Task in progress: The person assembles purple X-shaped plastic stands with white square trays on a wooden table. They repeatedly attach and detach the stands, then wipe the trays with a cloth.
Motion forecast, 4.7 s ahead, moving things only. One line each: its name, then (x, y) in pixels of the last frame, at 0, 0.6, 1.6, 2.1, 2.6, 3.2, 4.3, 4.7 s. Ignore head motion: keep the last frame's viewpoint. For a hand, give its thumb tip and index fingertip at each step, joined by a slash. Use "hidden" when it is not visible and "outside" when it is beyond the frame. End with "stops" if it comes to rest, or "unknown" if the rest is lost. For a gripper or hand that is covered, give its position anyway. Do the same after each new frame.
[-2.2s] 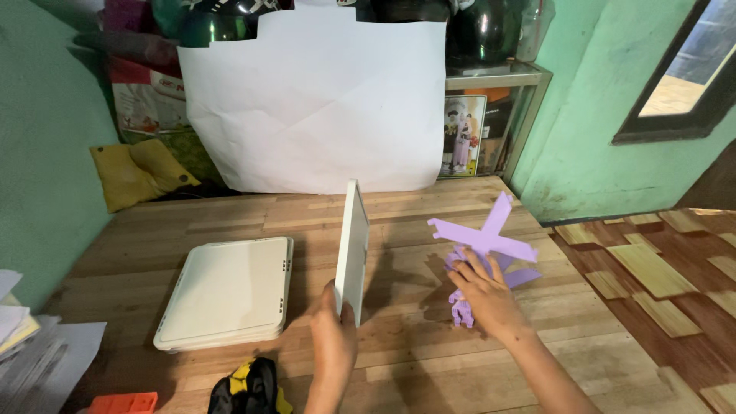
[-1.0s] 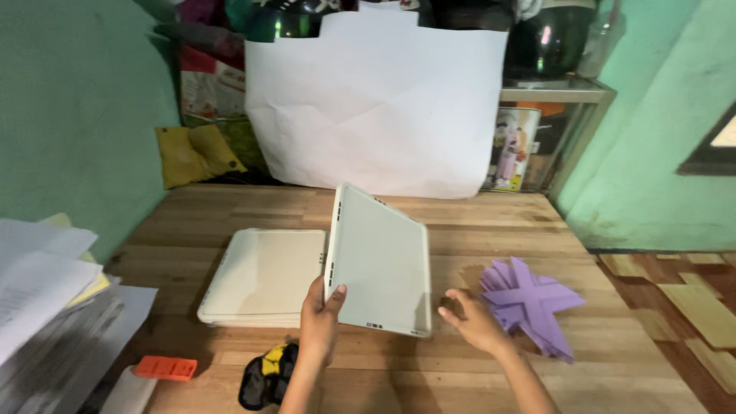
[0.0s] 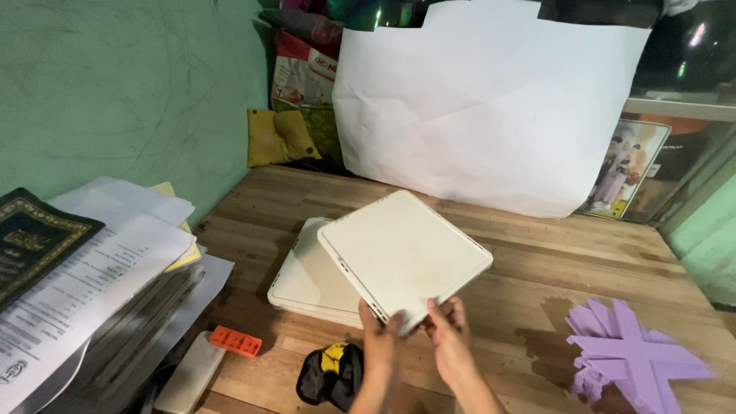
white square tray: (405, 255) (353, 258) (372, 288) (405, 291) (428, 295) (428, 299) (381, 253) (340, 261)
stack of white square trays: (311, 281) (311, 281) (358, 269) (396, 278) (433, 259) (436, 264) (378, 245) (330, 259)
left hand: (400, 308)/(367, 285) (282, 259)/(286, 255) (330, 282)/(328, 298) (361, 288)/(356, 302) (379, 294)/(369, 265) (395, 295)/(368, 260) (331, 289)/(310, 272) (291, 286)/(291, 293)
right hand: (432, 300)/(435, 299) (391, 298)/(402, 288) (418, 296)/(411, 304) (450, 304)/(444, 310) (467, 315)/(480, 292) (464, 304)/(473, 290) (417, 308)/(423, 307) (384, 301)/(380, 309)

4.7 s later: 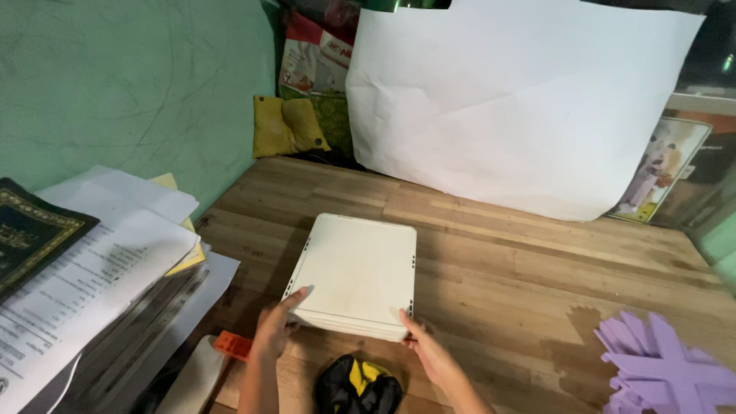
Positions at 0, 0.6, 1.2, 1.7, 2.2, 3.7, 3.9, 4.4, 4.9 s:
white square tray: (355, 268) (352, 267) (364, 284) (420, 334) (547, 370) (494, 381) (489, 380) (570, 394) (576, 391)
stack of white square trays: (355, 277) (363, 276) outside stops
black and yellow cloth: (357, 385) (357, 385) outside outside (388, 350) outside outside outside outside
left hand: (302, 293)/(300, 300) (287, 282)/(269, 281) (375, 390)/(355, 365) (389, 391)/(382, 375) (381, 343)/(352, 297) outside outside outside outside
right hand: (403, 315)/(397, 322) (394, 314)/(405, 326) (420, 328)/(425, 325) (481, 350)/(466, 348) outside outside outside outside outside

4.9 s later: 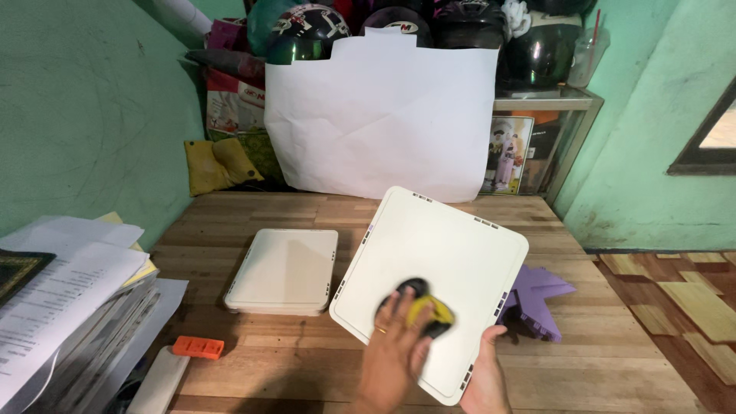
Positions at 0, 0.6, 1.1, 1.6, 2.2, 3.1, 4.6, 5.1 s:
white square tray: (430, 287) (420, 293) (356, 328) (379, 327) (387, 308) (425, 291) (399, 251) (383, 259)
black and yellow cloth: (415, 309) (413, 315) (414, 294) (313, 257) (428, 298) (403, 303) (393, 230) (432, 231)
left hand: (428, 337)/(428, 304) (430, 340)/(425, 310) (446, 336)/(433, 290) (327, 271)/(313, 243) (447, 332)/(448, 293) (426, 331)/(411, 302) (411, 252)/(399, 225) (448, 261)/(450, 228)
right hand: (504, 330)/(460, 310) (497, 327)/(446, 310) (452, 354)/(427, 326) (450, 352)/(424, 344) (475, 340)/(440, 328) (501, 330)/(453, 311) (473, 256)/(433, 256) (467, 263)/(431, 258)

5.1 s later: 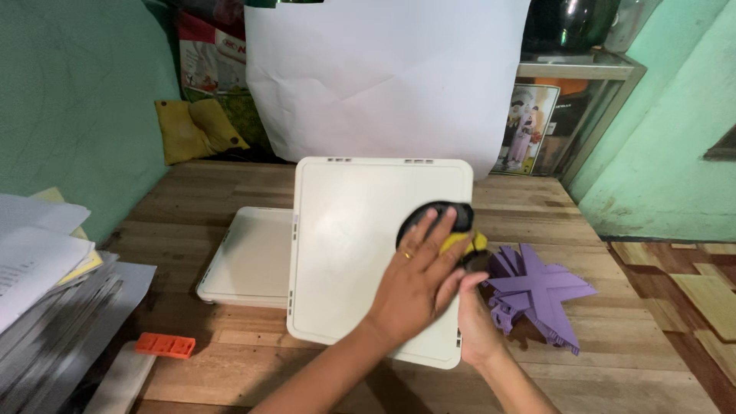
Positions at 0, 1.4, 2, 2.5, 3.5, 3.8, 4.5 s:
white square tray: (379, 258) (427, 215) (434, 217) (432, 225) (436, 225) (453, 223) (386, 267)
black and yellow cloth: (443, 235) (450, 255) (360, 213) (462, 274) (343, 240) (318, 228) (373, 209)
left hand: (461, 274)/(467, 233) (461, 292)/(462, 257) (375, 232)/(363, 207) (447, 313)/(480, 268) (365, 220)/(350, 212) (319, 195)/(307, 199) (396, 224)/(380, 189)
right hand: (481, 271)/(435, 258) (505, 249)/(451, 246) (514, 244)/(469, 232) (519, 239)/(472, 238) (497, 248)/(475, 241) (505, 242)/(480, 231) (473, 263)/(431, 248)

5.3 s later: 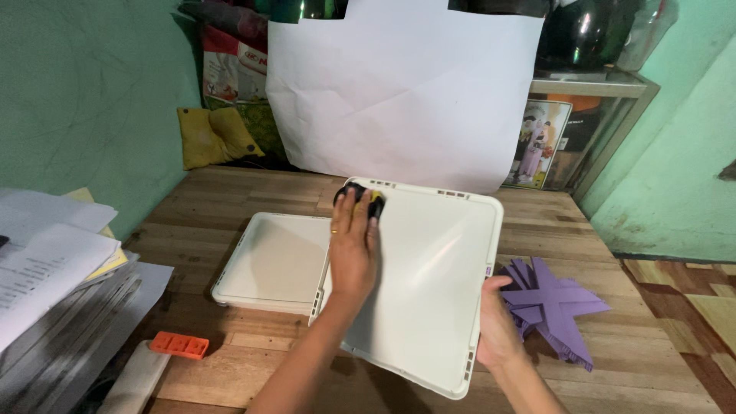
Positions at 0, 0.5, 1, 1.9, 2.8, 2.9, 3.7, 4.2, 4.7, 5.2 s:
white square tray: (409, 282) (424, 256) (455, 243) (398, 287) (422, 276) (442, 260) (469, 241) (443, 261) (409, 265) (409, 264)
black and yellow cloth: (360, 202) (466, 259) (387, 220) (453, 243) (380, 218) (392, 228) (417, 246) (366, 276) (357, 285) (361, 287)
left hand: (372, 219)/(367, 191) (485, 295)/(494, 255) (393, 241)/(390, 208) (464, 277)/(483, 236) (382, 237)/(384, 203) (399, 247)/(399, 213) (425, 266)/(430, 237) (367, 273)/(354, 252) (356, 283)/(344, 263) (358, 287)/(353, 264)
right hand: (503, 275)/(449, 262) (523, 275)/(469, 259) (555, 261)/(500, 238) (499, 284)/(450, 268) (515, 266)/(464, 254) (533, 260)/(485, 245) (560, 252)/(509, 236) (512, 255)/(477, 254) (440, 321)/(457, 291) (448, 319)/(464, 297)

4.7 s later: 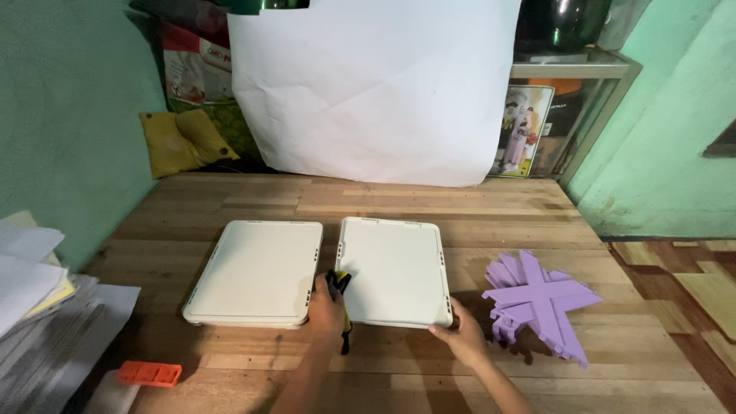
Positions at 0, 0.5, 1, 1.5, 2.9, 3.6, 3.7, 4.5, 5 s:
white square tray: (258, 270) (258, 270) (258, 270) (281, 277) (367, 299) (380, 297) (388, 292) (441, 259) (392, 282)
black and yellow cloth: (339, 294) (344, 296) (290, 301) (330, 298) (442, 232) (454, 229) (441, 212) (434, 273) (470, 251)
left hand: (337, 292)/(324, 272) (340, 297)/(333, 272) (312, 319)/(290, 285) (338, 315)/(334, 288) (452, 264)/(449, 228) (461, 265)/(462, 225) (443, 243)/(445, 206) (449, 307)/(444, 268) (487, 293)/(489, 250)
right hand: (428, 327)/(445, 293) (437, 322)/(453, 297) (439, 323)/(448, 304) (411, 312)/(405, 306) (477, 286)/(425, 280) (479, 283)/(439, 276) (485, 277)/(435, 268) (535, 266)/(473, 247) (512, 284)/(456, 266)

